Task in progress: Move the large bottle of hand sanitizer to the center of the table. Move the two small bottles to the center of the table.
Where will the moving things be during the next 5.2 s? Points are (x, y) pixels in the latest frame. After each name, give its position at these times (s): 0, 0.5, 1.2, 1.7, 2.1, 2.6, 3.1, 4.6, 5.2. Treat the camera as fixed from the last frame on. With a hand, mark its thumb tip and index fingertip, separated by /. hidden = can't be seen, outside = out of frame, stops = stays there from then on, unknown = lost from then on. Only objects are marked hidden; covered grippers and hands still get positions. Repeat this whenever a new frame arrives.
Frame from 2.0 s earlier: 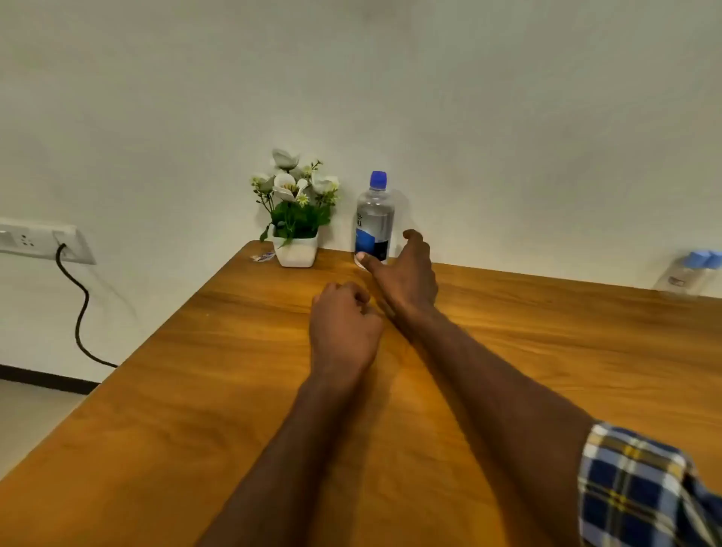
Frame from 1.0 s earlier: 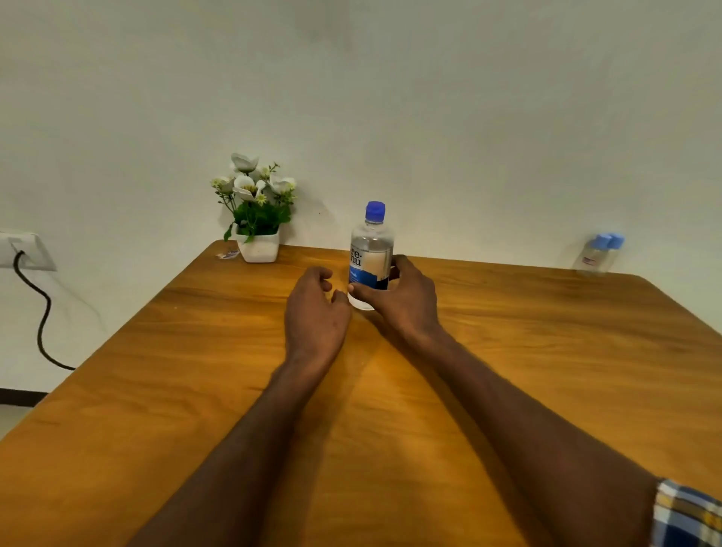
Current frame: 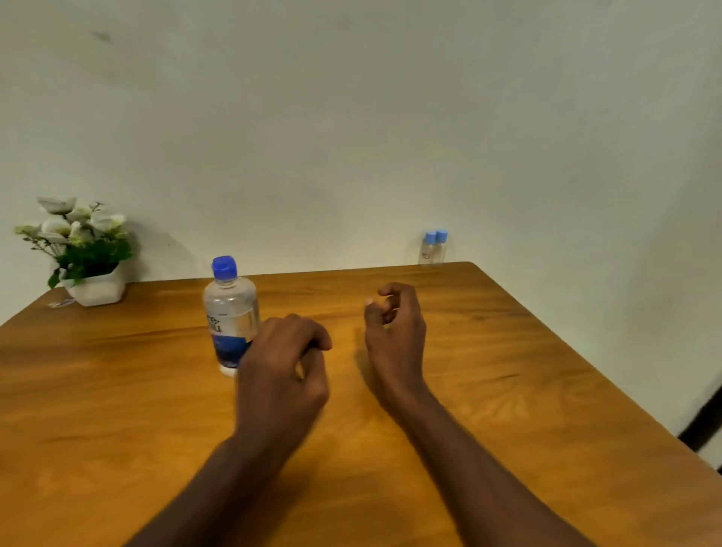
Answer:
small clear bottle: (426, 254) (426, 254) (428, 249) (430, 245) (363, 308) (341, 358) (342, 349) stops
small light blue cap: (430, 238) (430, 238) (430, 238) (428, 233) (380, 283) (342, 327) (344, 320) stops
left hand: (318, 344)/(330, 340) (381, 293)/(383, 297) (381, 293)/(384, 295) (380, 290)/(384, 294) (345, 337)/(348, 321) (317, 406)/(310, 367) (315, 404)/(310, 368) (449, 326)/(439, 314) (434, 293)/(419, 285)
right hand: (370, 299)/(380, 289) (420, 256)/(459, 245) (418, 235)/(445, 232) (420, 236)/(435, 237) (372, 291)/(380, 279) (337, 339)/(347, 314) (344, 349)/(348, 313) (458, 291)/(461, 296) (429, 252)/(446, 251)

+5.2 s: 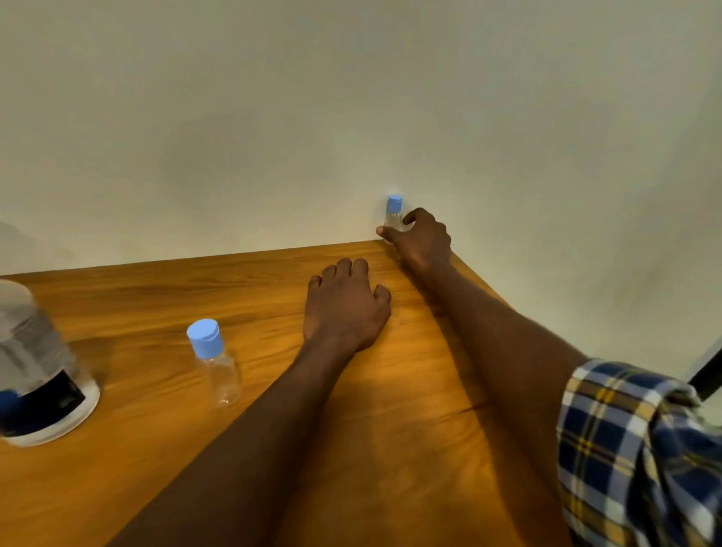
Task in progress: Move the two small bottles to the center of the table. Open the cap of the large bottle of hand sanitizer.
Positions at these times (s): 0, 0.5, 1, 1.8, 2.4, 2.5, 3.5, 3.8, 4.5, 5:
large clear bottle with blue label: (34, 367) (34, 367) (34, 367) (34, 367) (34, 367) (34, 367) (3, 362) outside outside outside
small clear bottle: (393, 223) (394, 272) (292, 383) (244, 381) (102, 459) (54, 485) stops
small light blue cap: (394, 204) (408, 238) (321, 328) (269, 320) (258, 324) stops
left hand: (381, 281)/(363, 270) (379, 304)/(366, 291) outside/(240, 473) outside outside outside outside outside outside outside
right hand: (379, 224)/(404, 222) (387, 264)/(395, 257) (282, 371)/(296, 353) (237, 397)/(279, 338) (79, 437)/(73, 377) outside/(15, 347) outside/(22, 297) outside/(7, 306) outside outside

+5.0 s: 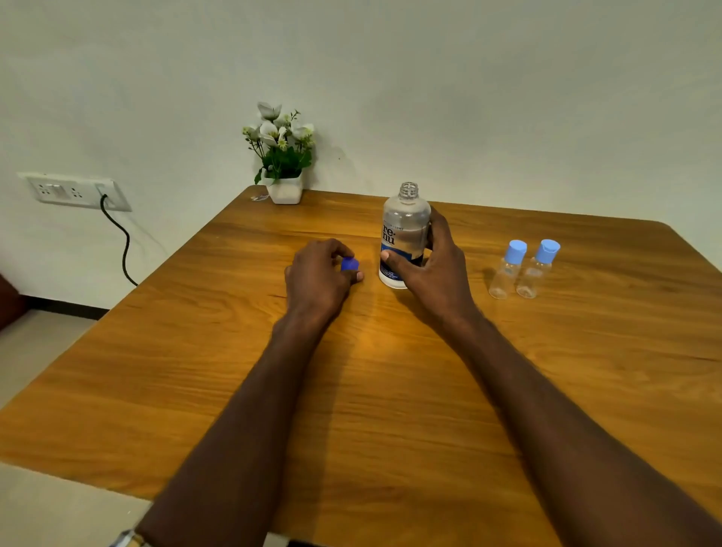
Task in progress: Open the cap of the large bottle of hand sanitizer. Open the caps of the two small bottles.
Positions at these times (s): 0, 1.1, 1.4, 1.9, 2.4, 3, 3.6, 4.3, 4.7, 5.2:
small clear bottle: (504, 280) (504, 280) (488, 260) (491, 229) (489, 235) (490, 235) (498, 218) (492, 225) (489, 227) (485, 230)
small light blue cap: (516, 252) (516, 252) (497, 236) (488, 189) (486, 193) (476, 197) (490, 178) (487, 180) (489, 184) (484, 181)
left hand: (364, 272)/(352, 253) (533, 270)/(514, 219) (512, 242)/(503, 224) (482, 195)/(492, 172) (483, 194)/(482, 178) (476, 199)/(488, 190) (495, 186)/(496, 163) (491, 190)/(491, 168) (492, 190)/(490, 170) (490, 188)/(486, 172)
right hand: (382, 252)/(417, 205) (601, 218)/(588, 198) (579, 213)/(562, 196) (512, 209)/(474, 221) (505, 209)/(466, 220) (499, 212)/(466, 226) (507, 212)/(482, 214) (499, 216)/(473, 206) (490, 227)/(484, 207) (493, 214)/(474, 210)

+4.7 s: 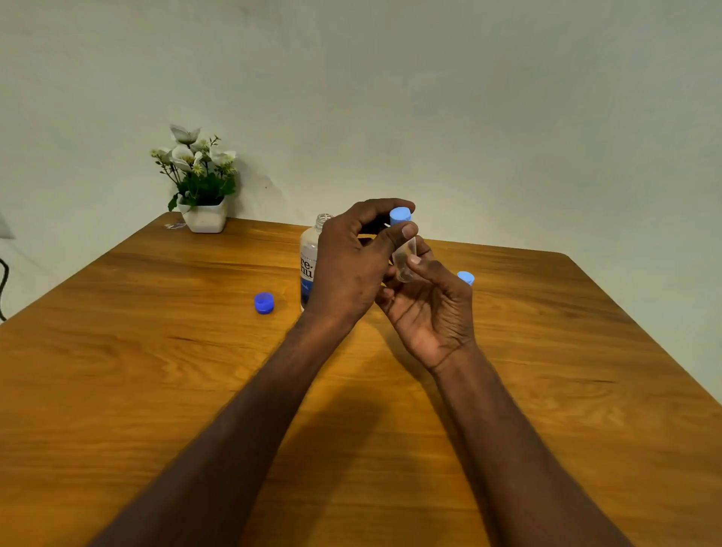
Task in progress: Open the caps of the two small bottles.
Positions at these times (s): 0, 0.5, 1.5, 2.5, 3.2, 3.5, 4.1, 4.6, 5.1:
small clear bottle: (405, 259) (401, 263) (397, 258) (380, 301) stops
small clear bottle: (445, 325) (445, 325) (445, 325) (445, 325) (445, 325) (451, 316) (457, 306) (476, 302) (475, 304)
small light blue cap: (400, 217) (395, 214) (383, 206) (252, 321) (245, 330) stops
small light blue cap: (466, 277) (466, 277) (466, 277) (466, 277) (466, 277) (466, 277) (462, 282) (451, 275) (437, 272)
left hand: (403, 223)/(401, 203) (401, 221)/(397, 206) (393, 209)/(379, 196) (269, 321)/(260, 303) (276, 329)/(244, 305) (244, 274)/(240, 288) (462, 307)/(456, 309) (443, 275)/(440, 257) (439, 276)/(439, 265)
right hand: (404, 260)/(399, 239) (407, 247)/(388, 243) (396, 255)/(393, 235) (379, 294)/(389, 267) (367, 311)/(392, 267) (399, 287)/(407, 253) (447, 295)/(451, 291) (454, 289)/(439, 289) (451, 264)/(432, 297)

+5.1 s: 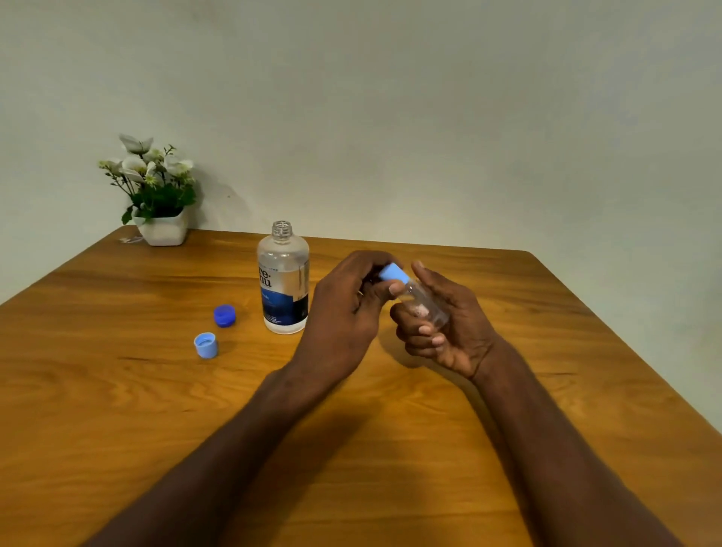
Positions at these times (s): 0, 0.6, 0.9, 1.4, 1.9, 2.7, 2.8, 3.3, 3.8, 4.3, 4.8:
small clear bottle: (426, 305) (397, 283) (386, 283) (384, 277) (384, 281) (388, 282) (384, 286) (387, 283) (376, 308) (369, 318) (361, 314)
small light blue cap: (394, 274) (356, 270) (354, 271) (345, 264) (355, 256) (358, 262) (352, 265) (364, 263) (235, 356) stops
left hand: (396, 278)/(397, 268) (373, 255)/(357, 280) (375, 257)/(352, 286) (363, 246)/(345, 284) (368, 253)/(356, 256) (372, 259)/(359, 249) (369, 254)/(356, 249) (381, 263)/(365, 247) (248, 355)/(255, 339) (238, 356)/(239, 321) (231, 312)/(223, 298)
right hand: (410, 266)/(392, 300) (411, 255)/(375, 291) (397, 267)/(369, 281) (407, 254)/(370, 264) (395, 263)/(371, 262) (386, 285)/(379, 257) (379, 294)/(374, 258) (384, 278)/(395, 256) (373, 299)/(380, 272) (369, 303)/(375, 277) (367, 294)/(399, 241)

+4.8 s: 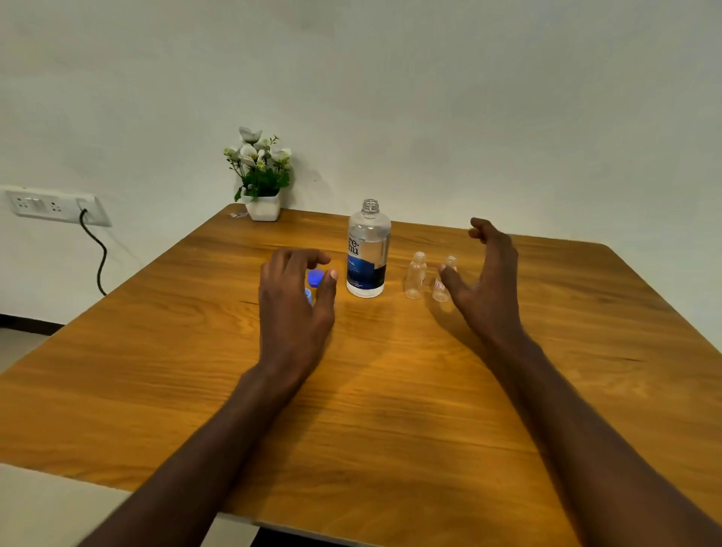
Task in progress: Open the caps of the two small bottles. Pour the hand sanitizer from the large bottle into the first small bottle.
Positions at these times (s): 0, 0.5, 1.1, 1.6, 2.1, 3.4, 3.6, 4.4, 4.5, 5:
large clear bottle with blue label: (368, 253) (368, 253) (374, 226) (470, 213) (476, 227) (386, 260) (389, 258) (382, 265) stops
small clear bottle: (415, 277) (415, 277) (415, 277) (415, 277) (415, 277) (346, 250) (342, 247) (329, 253) stops
left hand: (332, 271)/(325, 259) (316, 260)/(318, 248) (320, 253)/(326, 240) (372, 269)/(394, 228) (424, 278)/(412, 231) (354, 253)/(348, 229) (348, 250)/(342, 228) (339, 256)/(338, 241) stops
right hand: (439, 268)/(472, 223) (337, 256)/(394, 206) (354, 223)/(397, 189) (445, 196)/(498, 176) (454, 209)/(504, 190) (359, 267)/(399, 223) (360, 267)/(401, 222) (361, 279)/(392, 223) stops

